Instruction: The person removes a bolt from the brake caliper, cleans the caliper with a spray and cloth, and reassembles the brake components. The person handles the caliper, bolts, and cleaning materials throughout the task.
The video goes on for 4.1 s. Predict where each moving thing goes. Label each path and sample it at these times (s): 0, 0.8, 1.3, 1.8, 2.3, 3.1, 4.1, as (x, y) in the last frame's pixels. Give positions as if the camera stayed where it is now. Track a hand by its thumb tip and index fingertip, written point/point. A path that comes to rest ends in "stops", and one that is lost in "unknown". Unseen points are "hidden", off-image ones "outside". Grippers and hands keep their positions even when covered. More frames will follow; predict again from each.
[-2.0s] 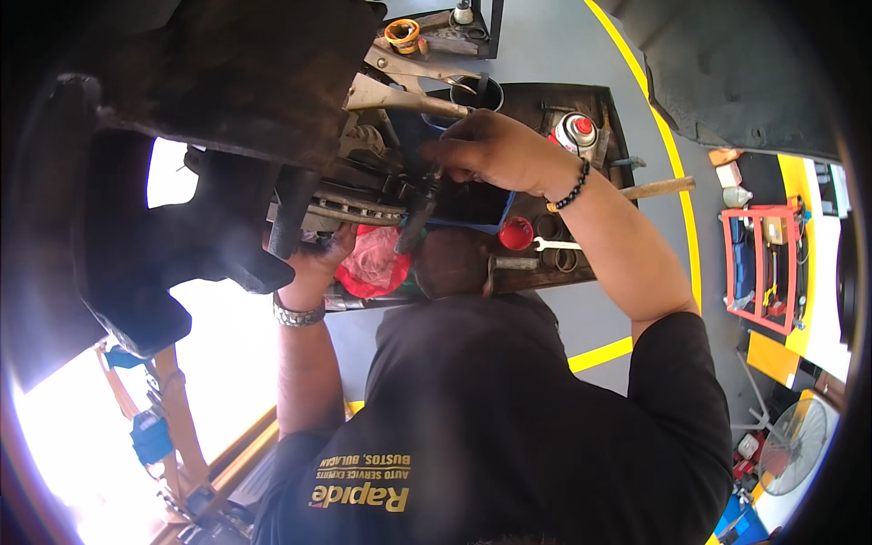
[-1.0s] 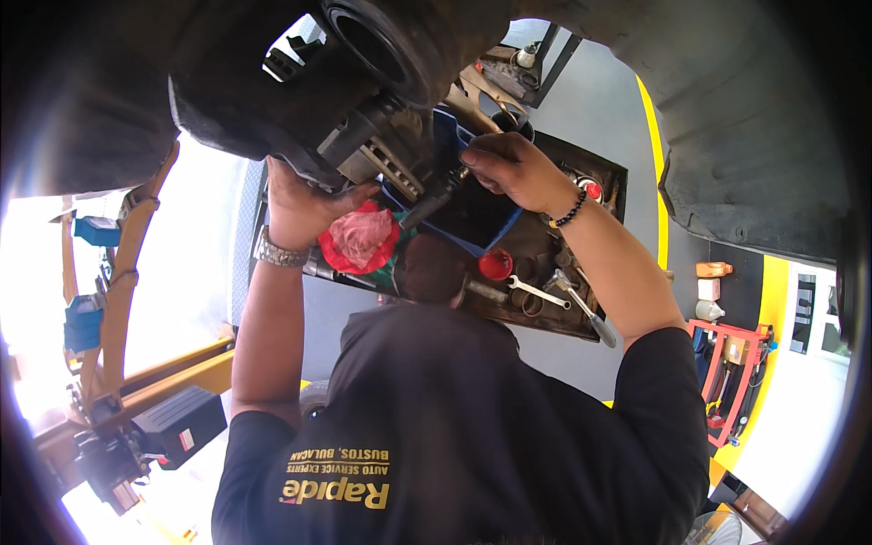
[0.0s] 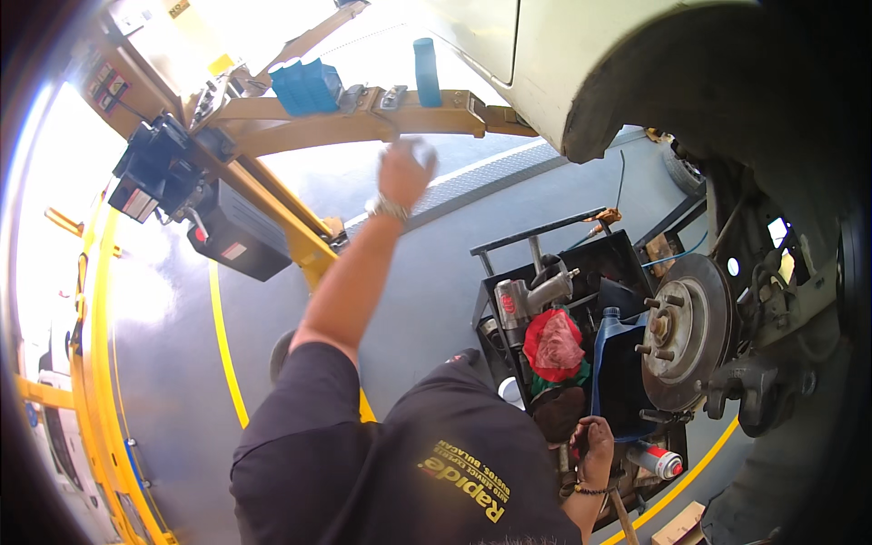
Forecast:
dark metal brake caliper: (756, 388) (756, 388) (756, 388) (756, 388) (751, 381) (756, 379) (754, 364)
brake pad with spring clip: (420, 153) (495, 242) (728, 441) (740, 434) (742, 422) (743, 403) (728, 391)
left hand: (435, 156)/(422, 144) (489, 250)/(494, 225) (702, 445)/(724, 415) (714, 446)/(729, 416) (716, 447)/(741, 339) (727, 416)/(745, 341) (694, 416)/(761, 343)
right hand: (596, 422)/(583, 421) (568, 457)/(577, 447) (711, 471)/(768, 440) (730, 456)/(768, 418) (739, 438)/(775, 400) (737, 425)/(779, 378) (714, 402)/(761, 381)

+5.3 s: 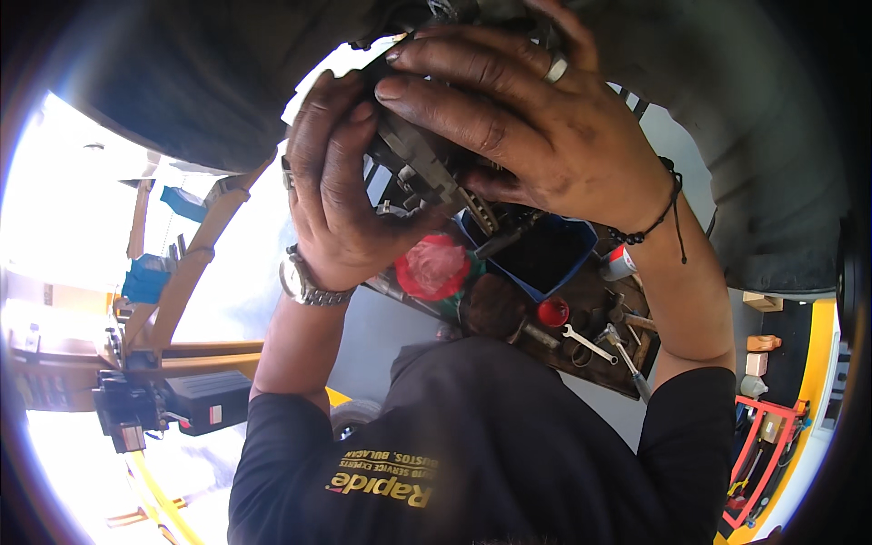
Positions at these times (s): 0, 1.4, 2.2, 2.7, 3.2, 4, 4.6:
dark metal brake caliper: (416, 109) (426, 96) (480, 127) (444, 94) (448, 94) (514, 128) (531, 121)
brake pad with spring clip: (413, 153) hidden hidden (438, 154) (437, 163) hidden hidden
left hand: (445, 177)/(370, 99) (402, 177)/(366, 112) (451, 195)/(417, 161) (437, 181)/(395, 98) (430, 180)/(395, 94) (229, 489)/(155, 395) (173, 441)/(126, 386)
right hand: (454, 152)/(394, 115) (453, 256)/(450, 204) (510, 250)/(514, 202) (484, 195)/(412, 128) (482, 188)/(402, 130) (652, 140)/(643, 17) (674, 143)/outside

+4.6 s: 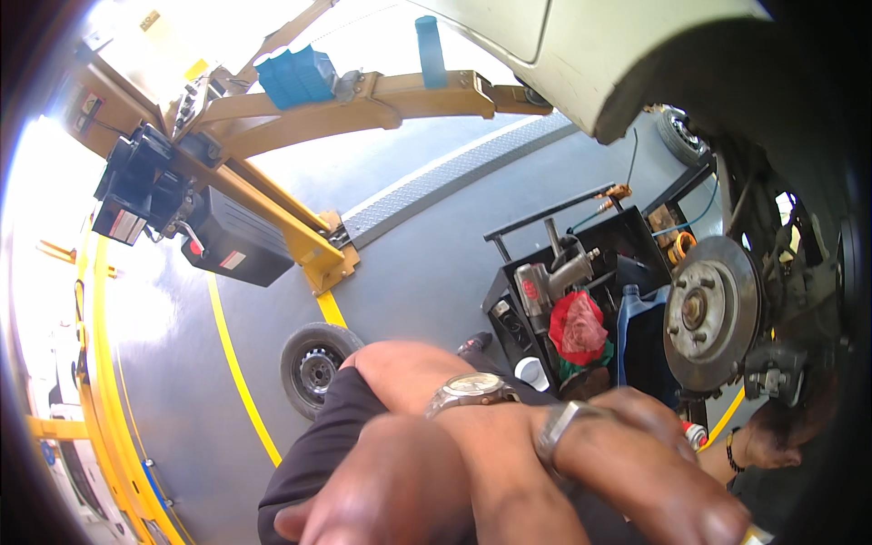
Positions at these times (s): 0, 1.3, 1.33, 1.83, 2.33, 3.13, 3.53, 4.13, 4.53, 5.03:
dark metal brake caliper: (777, 375) (774, 367) (773, 361) (803, 343) (806, 348) (787, 340) (775, 361) (775, 361) (778, 364) (782, 366)
brake pad with grey backing: (350, 86) (360, 73) (370, 72) (801, 439) (807, 426) (753, 391) (726, 356) (739, 347) (729, 345) (728, 360)
left hand: (498, 530)/(620, 475) (372, 59)/(361, 57) (379, 60)/(371, 57) (772, 422)/(821, 379) unknown

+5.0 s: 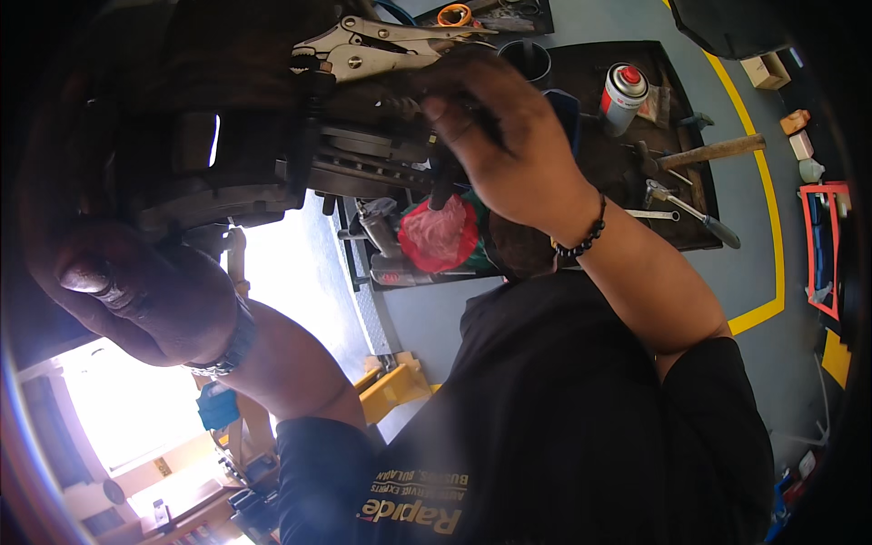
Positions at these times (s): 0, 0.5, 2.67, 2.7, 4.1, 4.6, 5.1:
dark metal brake caliper: (204, 161) (202, 158) (391, 164) stops
right hand: (438, 110)/(429, 76) (542, 68)/(518, 44) (424, 111)/(442, 127) (421, 109)/(440, 127) (424, 117)/(421, 111) (427, 125)/(420, 107) (455, 116)/(449, 107)

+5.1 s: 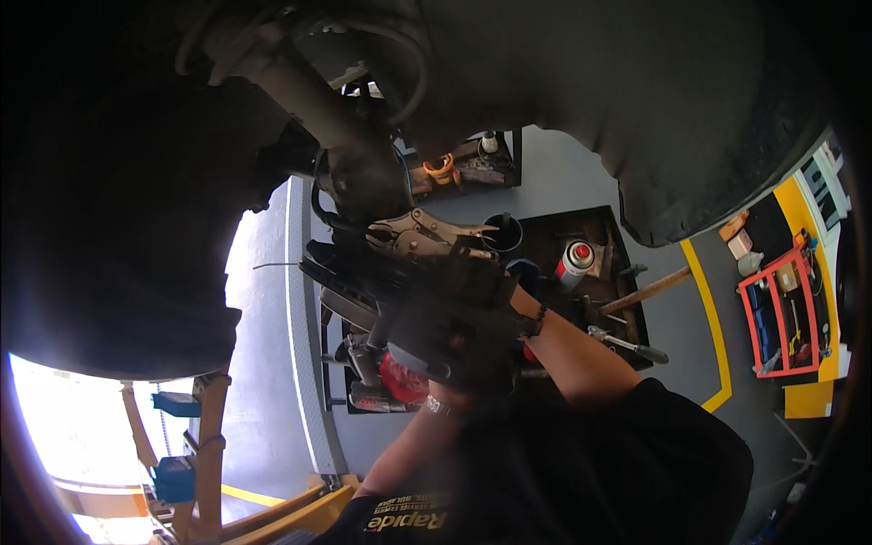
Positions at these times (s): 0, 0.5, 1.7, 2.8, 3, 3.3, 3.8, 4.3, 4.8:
red cleaning cloth: (403, 377) (403, 377) (403, 377) (403, 377) (403, 377) (403, 377) (424, 366) (417, 360) (430, 387)
caliper slide pin bolt: hidden hidden (574, 272) (495, 374) (485, 387) (479, 388) (479, 388) (479, 388) hidden
left hand: (453, 336)/(472, 320) (451, 336)/(477, 310) (481, 388)/(477, 359) (423, 384)/(415, 370) (415, 377)/(403, 359) (403, 340)/(353, 316) (413, 368)/(407, 351) (395, 369)/(400, 356) (415, 402)/(395, 364)
right hand: (452, 282)/(446, 272) (472, 256)/(471, 252) (604, 236)/(595, 254) (507, 385)/(512, 377) (499, 388)/(503, 376) (562, 328)/(566, 308) (570, 339)/(574, 330) (574, 332)/(576, 324) (600, 291)/(611, 264)

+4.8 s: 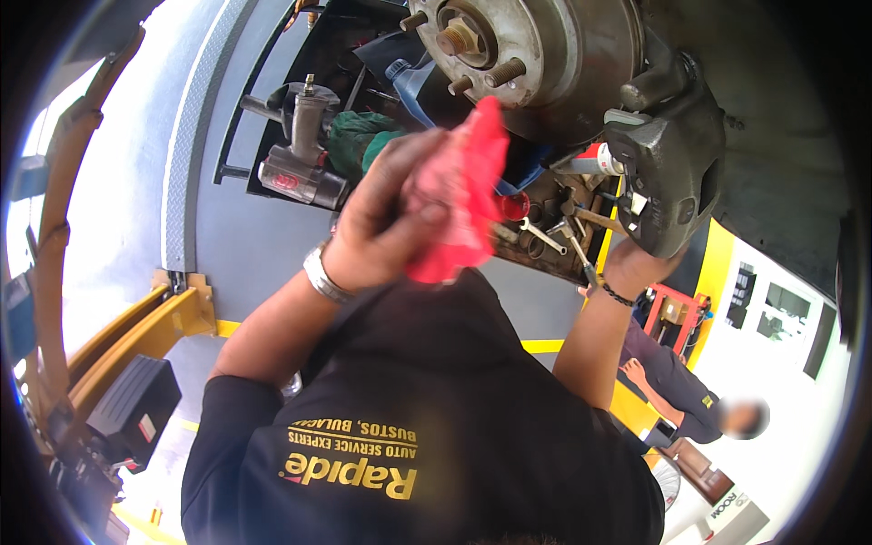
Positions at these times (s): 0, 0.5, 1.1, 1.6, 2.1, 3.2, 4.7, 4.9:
red cleaning cloth: (456, 191) (559, 140) (563, 149) (554, 159) (515, 150) (528, 137) (448, 162) (401, 140)
aerosol spray can: (594, 159) (594, 159) (594, 159) (594, 159) hidden (582, 315) (510, 270) (563, 283)
left hand: (436, 204)/(439, 132) (562, 178)/(575, 109) (575, 184)/(567, 110) (560, 203)/(536, 116) (529, 190)/(508, 117) (488, 163)/(543, 132) (421, 190)/(440, 133) (384, 182)/(403, 134)
right hand: (662, 212)/(678, 199) (737, 227)/(736, 203) (731, 208)/(721, 178) (709, 200)/(706, 181) (650, 196)/(660, 186) (645, 323)/(691, 281) (480, 263)/(534, 231) (555, 263)/(621, 255)

